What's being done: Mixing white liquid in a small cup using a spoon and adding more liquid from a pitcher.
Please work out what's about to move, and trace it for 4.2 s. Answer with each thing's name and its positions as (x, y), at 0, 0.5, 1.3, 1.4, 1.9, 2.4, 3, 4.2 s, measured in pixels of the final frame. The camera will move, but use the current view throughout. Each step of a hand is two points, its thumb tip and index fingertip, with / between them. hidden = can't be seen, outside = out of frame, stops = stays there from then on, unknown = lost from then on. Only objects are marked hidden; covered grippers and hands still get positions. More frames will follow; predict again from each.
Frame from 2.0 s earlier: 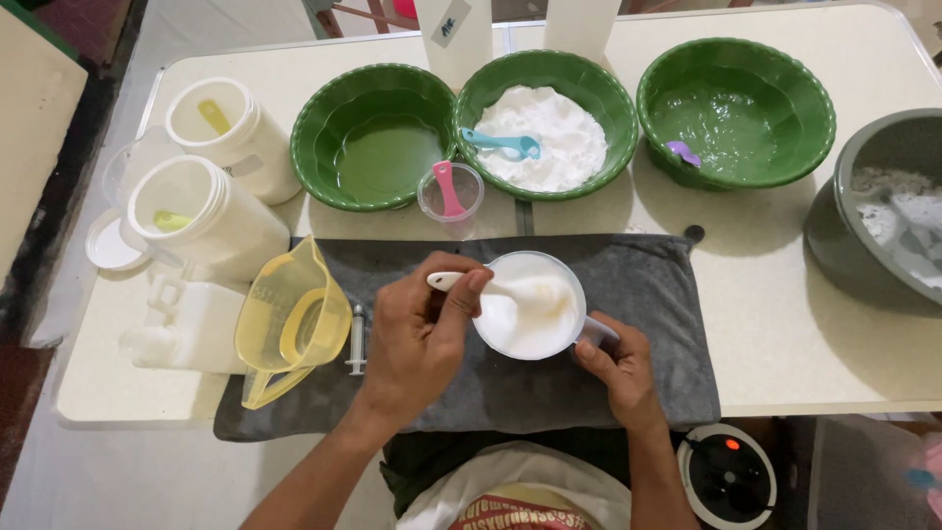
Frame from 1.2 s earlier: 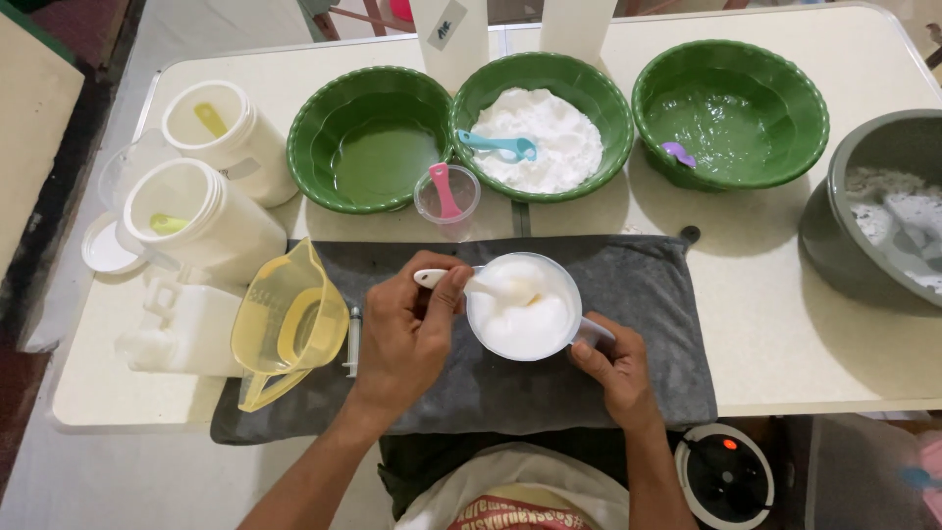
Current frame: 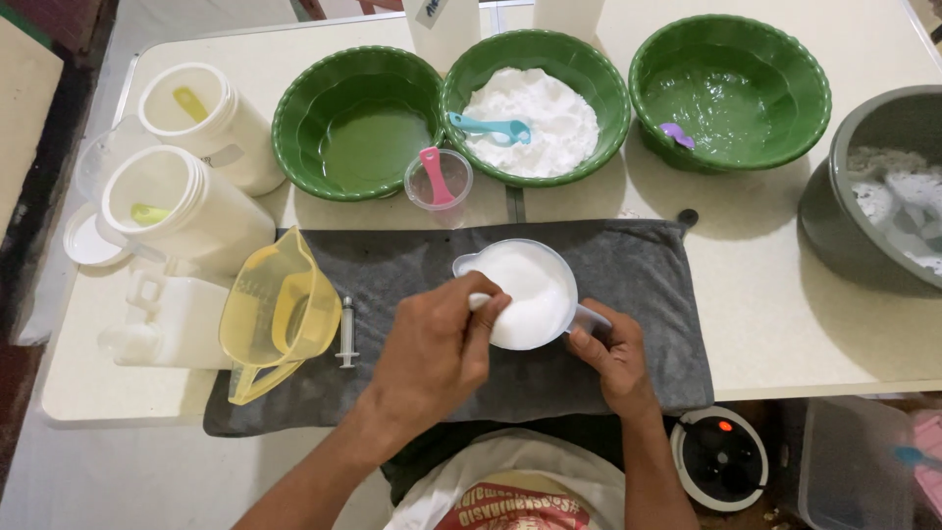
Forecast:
white plastic spoon: (483, 302) (488, 288) (519, 292) (520, 277) (506, 279) (526, 289) (519, 295) (512, 272)
left hand: (503, 298)/(505, 312) (500, 288)/(496, 285) (540, 298)/(539, 306) (545, 280)/(545, 279) (518, 276)/(518, 281) (548, 297)/(547, 306) (529, 301)/(528, 306) (522, 275)/(520, 279)

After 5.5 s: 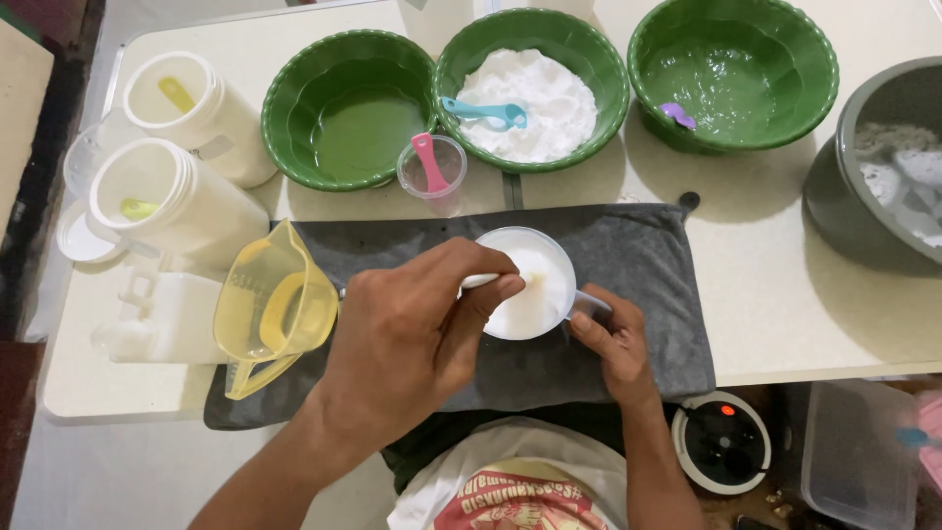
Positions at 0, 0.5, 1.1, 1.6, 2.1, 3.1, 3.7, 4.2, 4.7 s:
white plastic spoon: (489, 280) (514, 276) (507, 285) (499, 254) (513, 263) (510, 284) (494, 300) (472, 268) (492, 250)
small clear measuring cup with handle: (521, 283) (523, 283) (520, 283) (522, 283) (521, 284) (519, 286) (519, 281) (527, 267) (532, 262)
left hand: (512, 281)/(502, 278) (536, 280)/(536, 288) (516, 291)/(515, 296) (514, 254)/(517, 259) (534, 273)/(535, 273) (522, 293)/(520, 301) (487, 316)/(491, 309) (485, 262)/(487, 276) (512, 245)/(517, 265)
right hand: (573, 314)/(581, 332) (577, 310)/(575, 332) (573, 311)/(573, 333) (575, 311)/(573, 331) (574, 312)/(572, 332) (572, 314)/(572, 332) (569, 323)/(555, 317) (573, 308)/(575, 320) (575, 303)/(586, 320)

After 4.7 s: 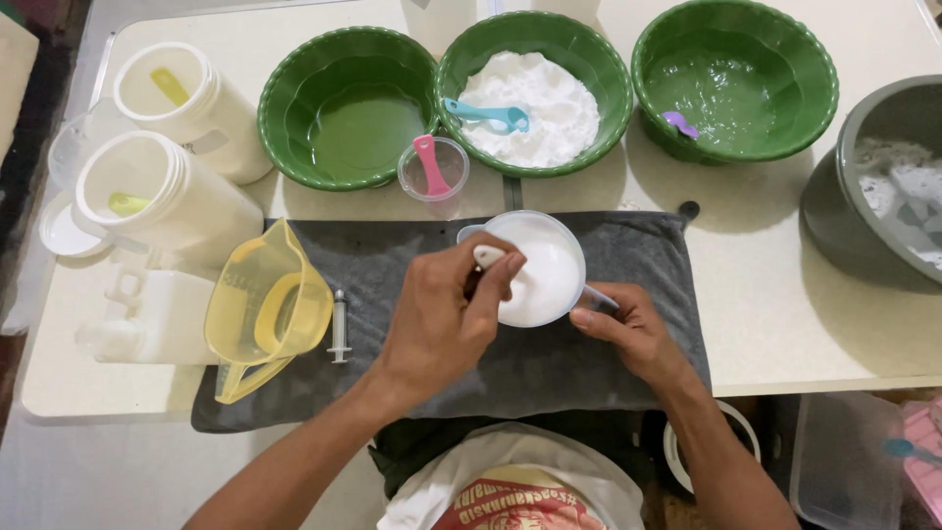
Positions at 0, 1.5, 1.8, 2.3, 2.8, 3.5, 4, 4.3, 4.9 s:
white plastic spoon: (493, 259) (475, 257) (467, 240) (502, 269) (505, 232) (505, 234) (467, 233) (496, 233) (511, 271)
left hand: (513, 255)/(518, 275) (491, 253)/(495, 271) (485, 233)/(481, 250) (524, 268)/(522, 278) (497, 230)/(498, 225) (501, 218)/(505, 231) (482, 221)/(481, 239) (492, 215)/(495, 226) (534, 273)/(529, 288)

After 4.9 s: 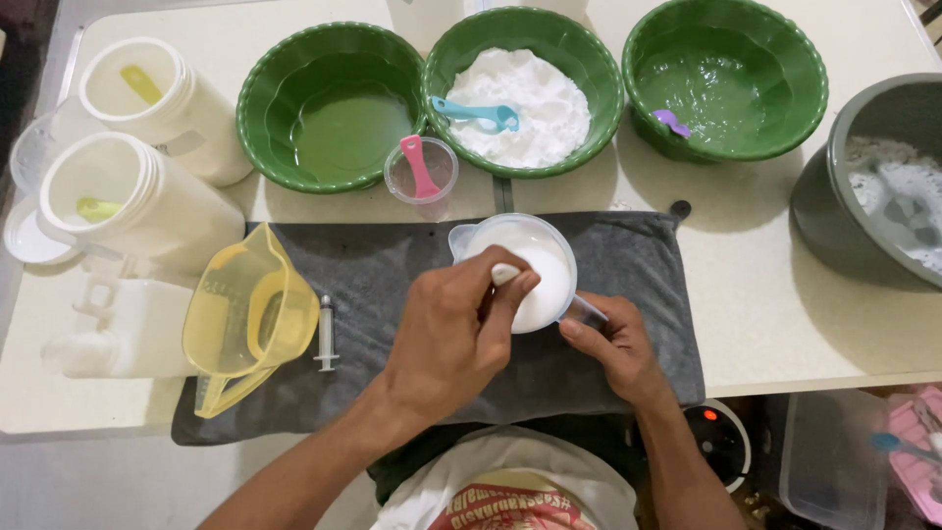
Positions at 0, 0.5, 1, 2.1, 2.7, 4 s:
white plastic spoon: (508, 275) (495, 237) (486, 269) (470, 263) (509, 251) (480, 245)
left hand: (532, 277)/(527, 292) (496, 227)/(502, 233) (501, 263)/(499, 278) (480, 252)/(487, 264) (508, 238)/(508, 249) (490, 239)/(488, 256)

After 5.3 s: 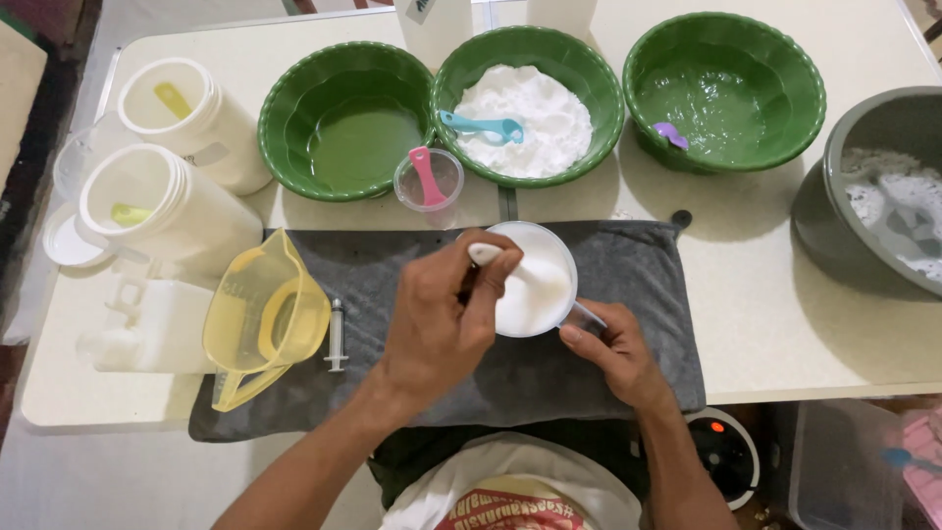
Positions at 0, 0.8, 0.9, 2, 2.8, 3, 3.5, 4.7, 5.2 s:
white plastic spoon: (509, 265) (506, 265) (482, 248) (480, 245) (471, 265) (499, 279) (482, 240) (474, 256) (505, 273)
left hand: (510, 252)/(516, 264) (521, 262)/(528, 273) (490, 240)/(493, 254) (485, 239)/(496, 248) (486, 261)/(492, 273) (516, 276)/(517, 296) (487, 227)/(494, 238) (481, 249)/(484, 264) (523, 272)/(520, 294)

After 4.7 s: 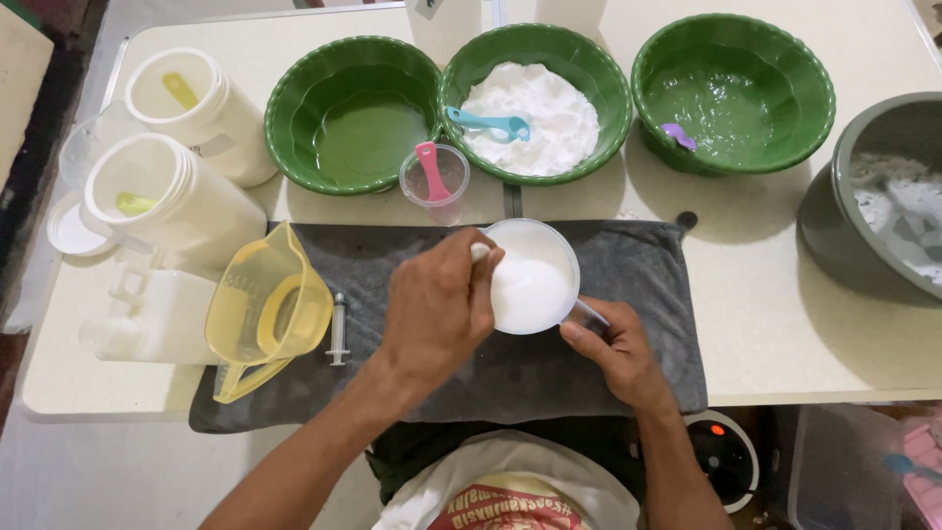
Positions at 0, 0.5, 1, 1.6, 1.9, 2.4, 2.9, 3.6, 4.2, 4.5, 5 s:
white plastic spoon: (481, 252) (513, 270) (486, 238) (509, 253) (517, 268) (487, 235) (517, 280) (530, 285) (494, 243) (501, 239) (515, 265)
left hand: (489, 245)/(491, 261) (531, 270)/(527, 291) (496, 230)/(494, 243) (517, 248)/(520, 259) (528, 267)/(531, 284) (494, 236)/(497, 244) (524, 283)/(521, 290) (534, 295)/(534, 296) (496, 242)/(499, 254) (506, 229)/(515, 241) (526, 271)/(520, 277)

